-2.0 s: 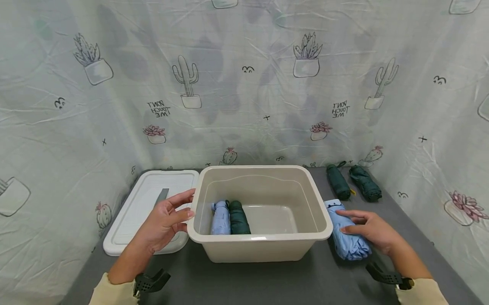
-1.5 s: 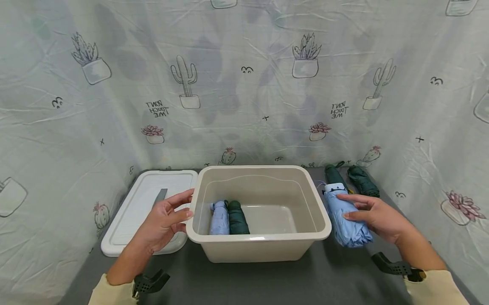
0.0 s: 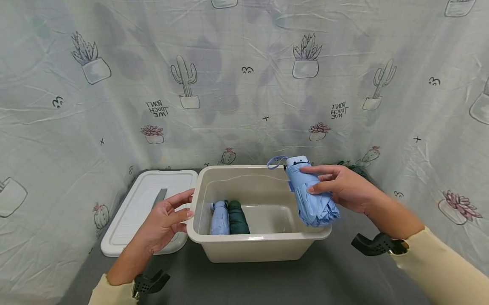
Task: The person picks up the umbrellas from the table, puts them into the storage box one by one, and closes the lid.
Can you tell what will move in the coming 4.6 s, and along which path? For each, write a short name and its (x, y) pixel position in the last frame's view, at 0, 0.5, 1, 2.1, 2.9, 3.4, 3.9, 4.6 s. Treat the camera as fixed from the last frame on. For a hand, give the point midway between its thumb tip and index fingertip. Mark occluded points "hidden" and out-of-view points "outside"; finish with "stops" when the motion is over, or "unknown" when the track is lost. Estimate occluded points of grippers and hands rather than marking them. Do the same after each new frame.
light blue folded umbrella: (310, 192) (287, 194) (266, 202) (245, 212) (250, 215) (253, 217) (259, 217) (259, 217)
right hand: (303, 179) (279, 181) (256, 191) (235, 206) (240, 210) (246, 210) (247, 205) (252, 192)

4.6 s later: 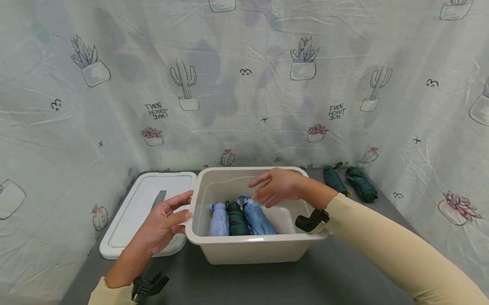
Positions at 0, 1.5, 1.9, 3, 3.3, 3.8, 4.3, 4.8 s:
right hand: (251, 193) (317, 162) (337, 167) (357, 175) (359, 175) (354, 180) stops

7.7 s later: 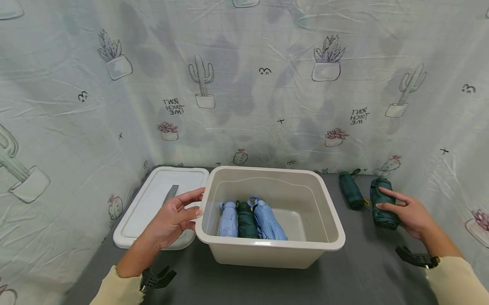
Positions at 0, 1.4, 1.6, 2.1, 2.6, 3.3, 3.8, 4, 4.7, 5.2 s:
dark green folded umbrella: (384, 203) (361, 198) (356, 196) (333, 197) (309, 199) (287, 206) (283, 215) (282, 217) (283, 220) (291, 224)
right hand: (376, 195) (355, 190) (351, 189) (329, 187) (301, 189) (277, 199) (272, 211) (271, 215) (275, 216) (280, 213)

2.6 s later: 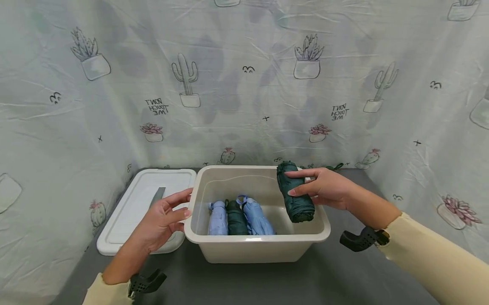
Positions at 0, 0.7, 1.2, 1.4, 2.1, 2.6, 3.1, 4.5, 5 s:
dark green folded umbrella: (295, 192) (275, 200) (271, 209) (270, 212) (271, 214) (279, 218) stops
right hand: (287, 183) (264, 194) (260, 207) (260, 211) (264, 211) (268, 208) (276, 191) (323, 160) (327, 166)

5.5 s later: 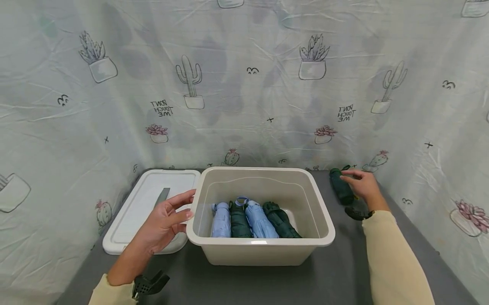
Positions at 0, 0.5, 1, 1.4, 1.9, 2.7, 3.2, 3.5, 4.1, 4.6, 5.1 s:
green sleeved umbrella with yellow tag: (342, 186) (342, 187) (340, 187) (341, 187) (339, 188) (338, 188) (337, 189) (339, 188) (337, 191) (334, 193) (330, 200)
right hand: (341, 175) (338, 178) (335, 181) (336, 181) (336, 181) (335, 182) (334, 183) (335, 183) (334, 189) (331, 191) (328, 191)

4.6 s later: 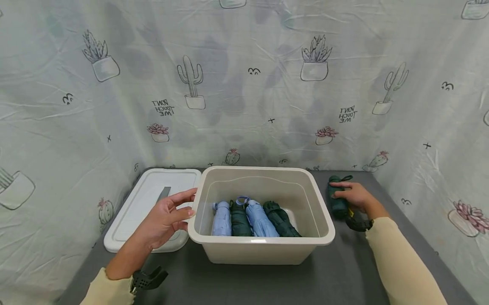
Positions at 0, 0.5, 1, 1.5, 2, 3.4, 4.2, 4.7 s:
green sleeved umbrella with yellow tag: (338, 197) (336, 199) (337, 203) (340, 205) (338, 202) (293, 206) (285, 213) (276, 217)
right hand: (331, 191) (329, 192) (330, 195) (333, 196) (331, 191) (282, 197) (277, 209) (282, 205)

